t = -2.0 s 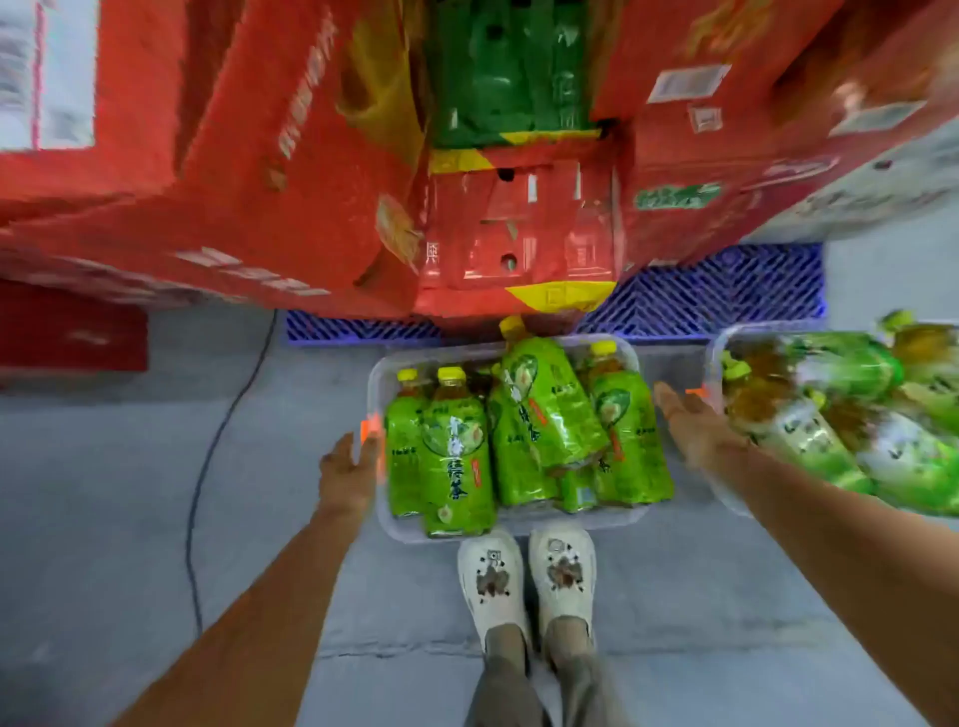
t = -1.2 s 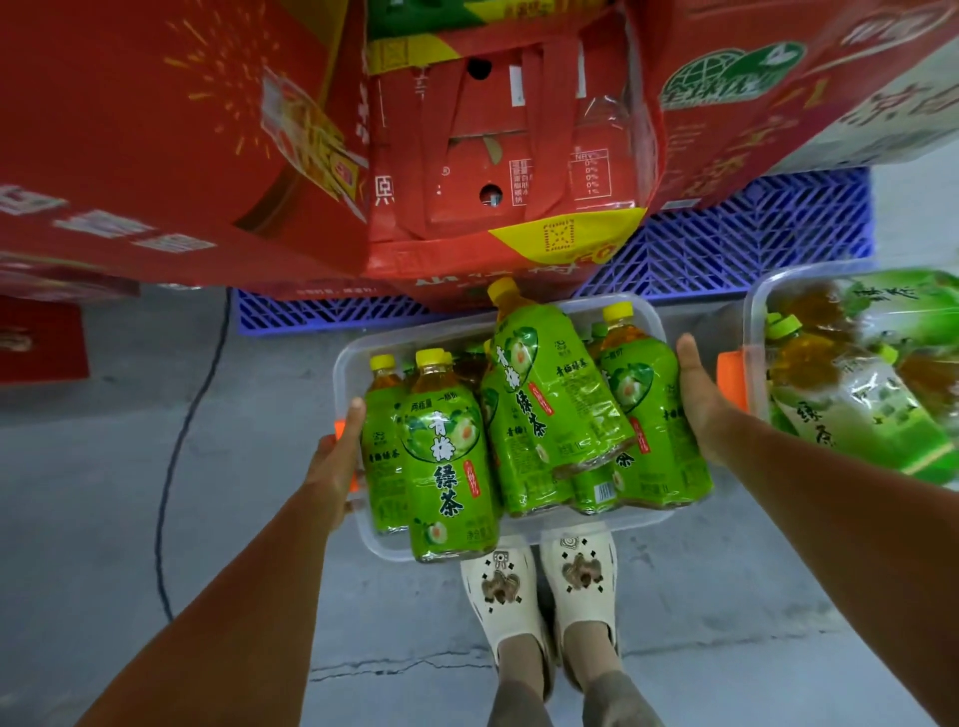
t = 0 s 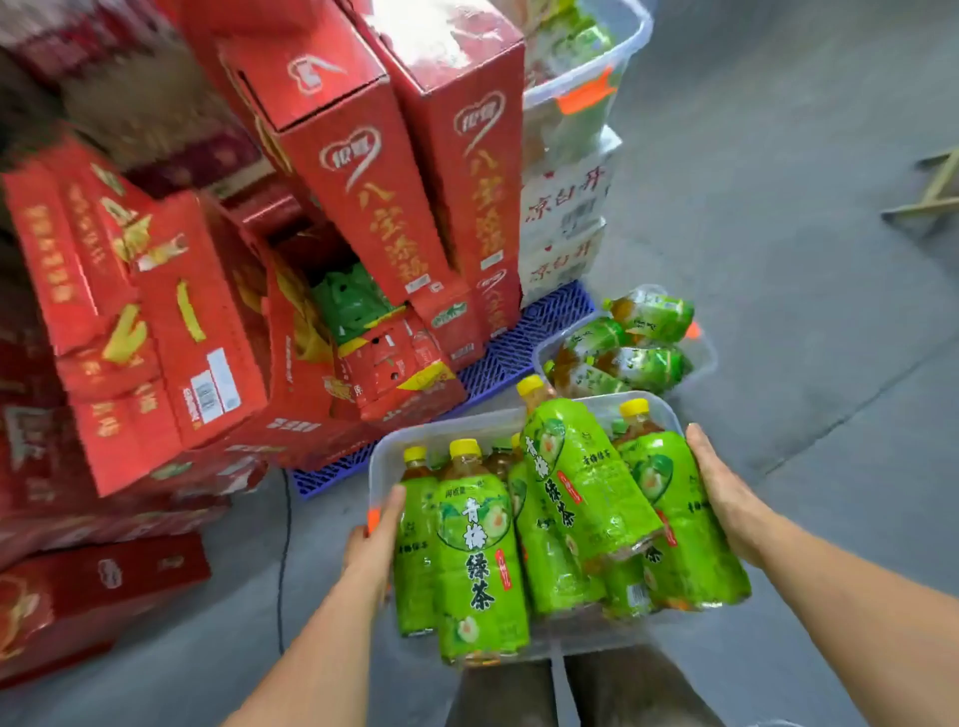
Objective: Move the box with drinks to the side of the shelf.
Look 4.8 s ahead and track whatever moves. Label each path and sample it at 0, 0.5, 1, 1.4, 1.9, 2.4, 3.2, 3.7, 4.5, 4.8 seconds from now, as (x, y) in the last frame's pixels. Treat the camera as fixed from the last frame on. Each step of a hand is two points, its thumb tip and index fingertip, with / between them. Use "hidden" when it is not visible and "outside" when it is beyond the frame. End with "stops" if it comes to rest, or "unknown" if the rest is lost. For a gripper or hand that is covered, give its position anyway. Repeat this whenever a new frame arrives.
clear plastic box of yellow-capped green plum tea bottles: (536, 532) (748, 598) outside outside outside outside outside outside outside outside
left hand: (401, 483)/(385, 525) (664, 435)/(586, 470) outside outside outside outside outside outside outside outside
right hand: (689, 423)/(663, 467) outside/(948, 651) outside outside unknown

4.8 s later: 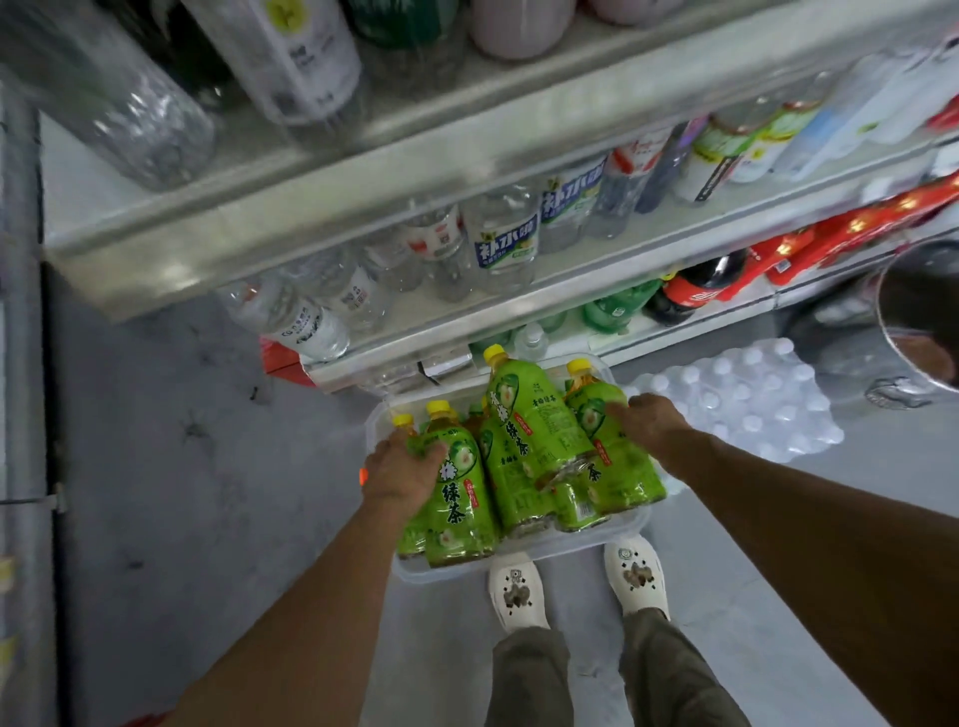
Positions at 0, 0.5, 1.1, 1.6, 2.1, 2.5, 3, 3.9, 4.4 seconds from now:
left hand: (441, 440)/(408, 431) (820, 440)/(737, 303) unknown
right hand: (606, 404)/(621, 424) outside unknown

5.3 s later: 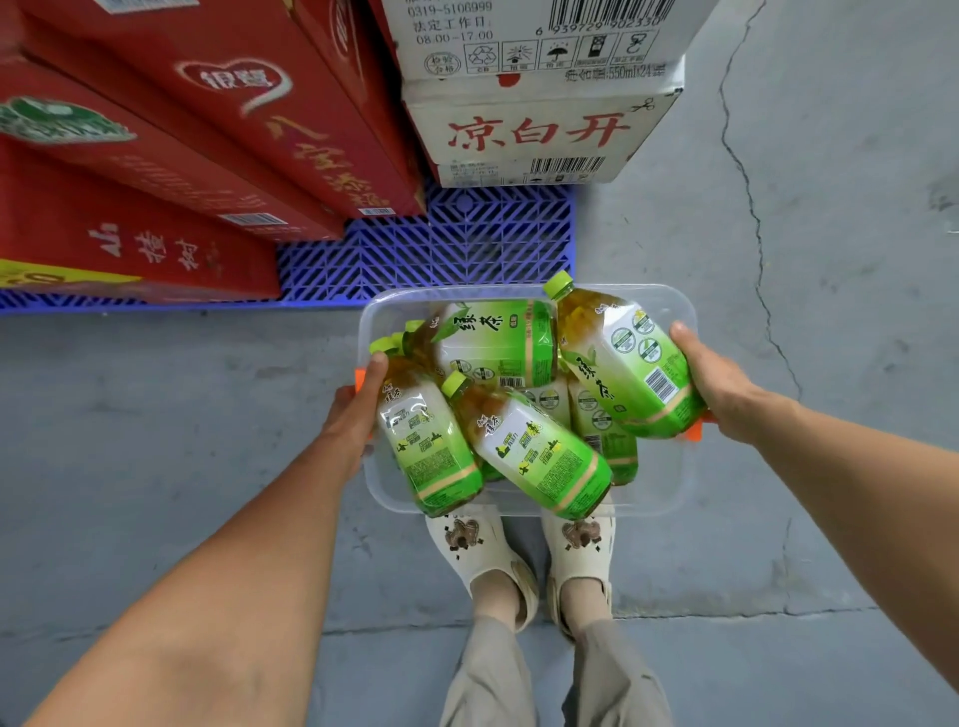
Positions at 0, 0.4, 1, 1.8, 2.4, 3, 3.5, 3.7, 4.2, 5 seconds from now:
clear plastic box of jumbled lime-capped green tea bottles: (527, 402) (535, 422) (569, 574) outside outside outside outside outside outside outside
left hand: (375, 346)/(382, 389) (368, 377)/(374, 423) (111, 622)/(194, 607) unknown
right hand: (674, 322)/(655, 372) (690, 334)/(683, 393) outside/(936, 557) unknown

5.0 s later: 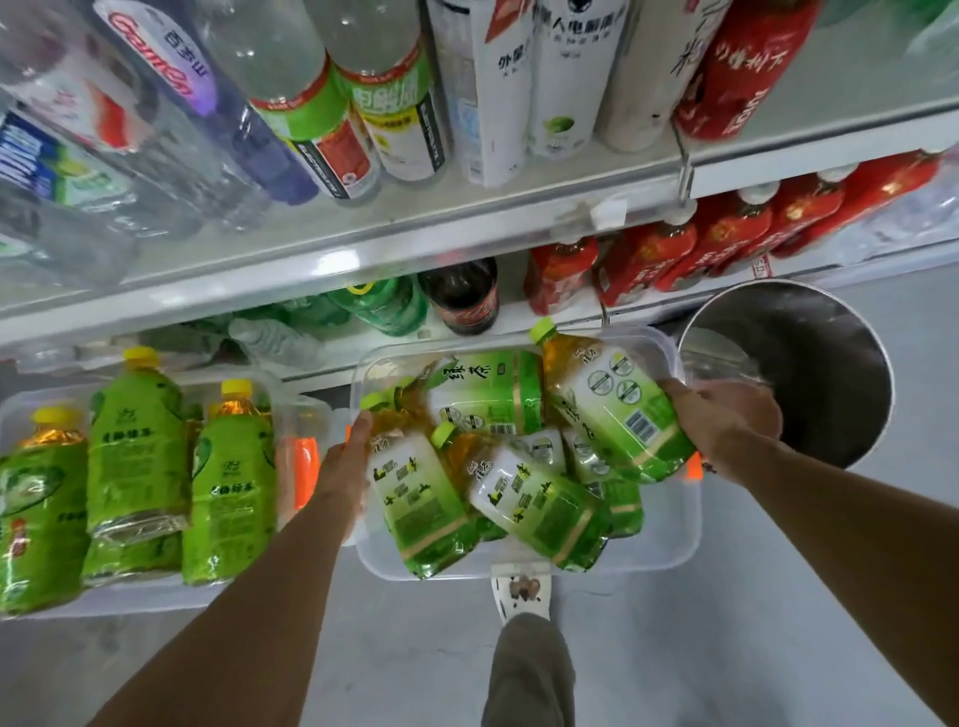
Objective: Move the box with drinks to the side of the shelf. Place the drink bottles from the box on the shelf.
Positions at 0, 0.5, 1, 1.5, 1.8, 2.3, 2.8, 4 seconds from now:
left hand: (362, 411)/(362, 443) (380, 417)/(349, 427) outside/(627, 608) unknown
right hand: (663, 364)/(688, 383) (672, 393)/(689, 413) outside unknown

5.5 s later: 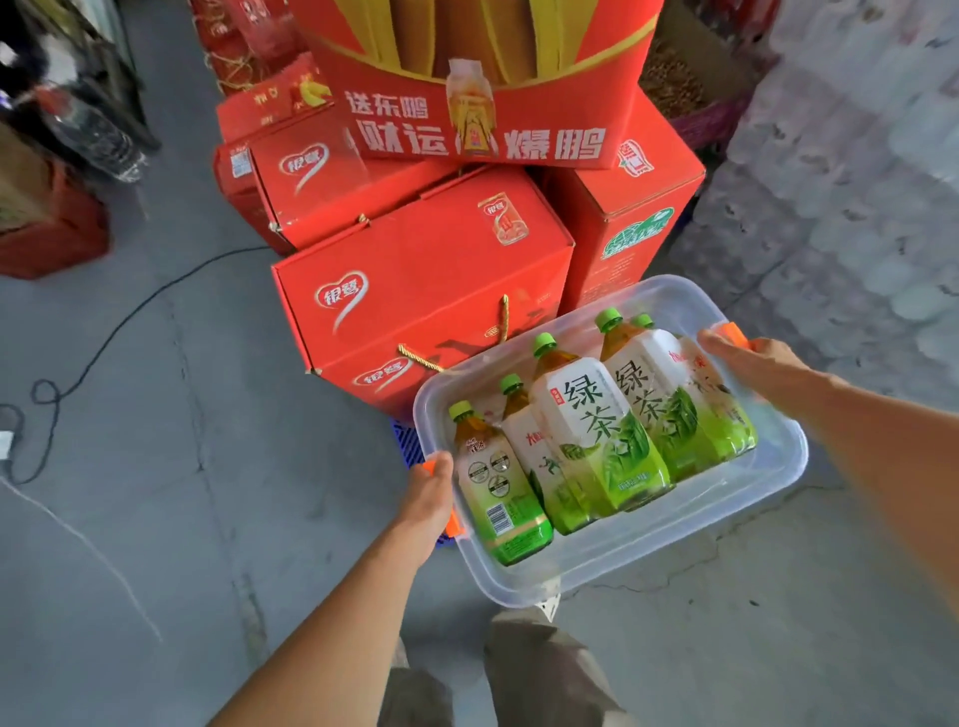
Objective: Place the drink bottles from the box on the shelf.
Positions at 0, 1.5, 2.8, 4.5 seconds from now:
clear plastic box of white-labelled green tea bottles: (607, 442) (36, 681) outside outside
large green tea bottle with white label and green cap: (599, 424) outside outside outside
large green tea bottle with white label and green cap: (659, 397) outside outside outside
left hand: (441, 457)/(458, 477) outside outside outside
right hand: (699, 327)/(728, 364) outside/(26, 569) outside outside

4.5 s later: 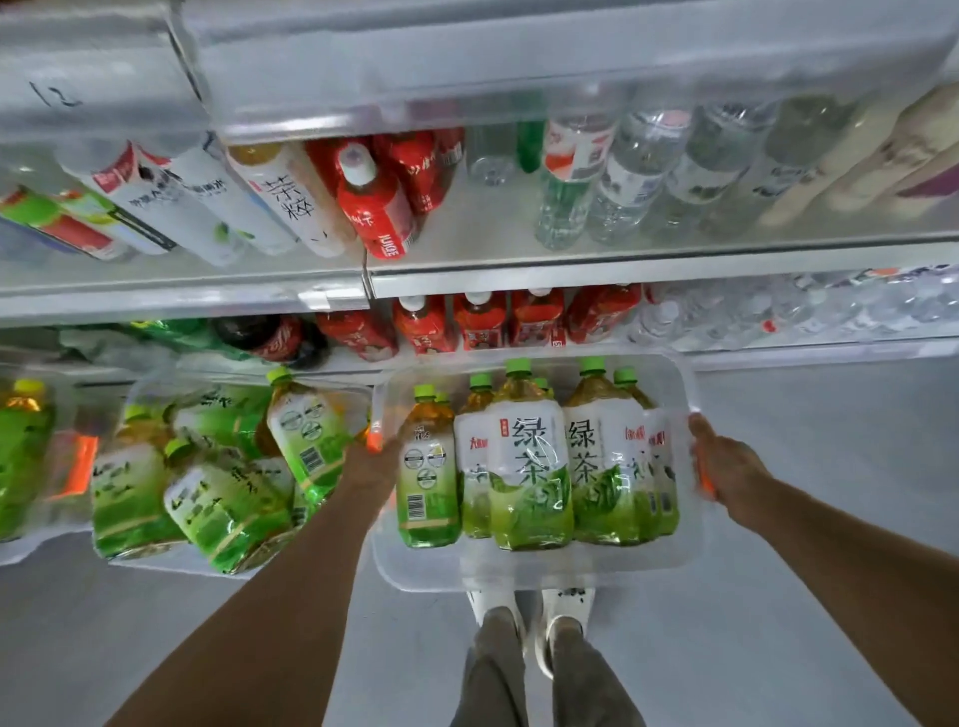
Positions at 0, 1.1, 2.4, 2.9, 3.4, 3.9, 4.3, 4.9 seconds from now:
clear plastic box of white-labelled green tea bottles: (536, 469) (627, 411) (627, 411) (627, 411) (627, 411) hidden hidden hidden
left hand: (396, 441)/(375, 445) (559, 451)/(518, 447) unknown
right hand: (692, 410)/(683, 454) (564, 461)/(623, 452) unknown

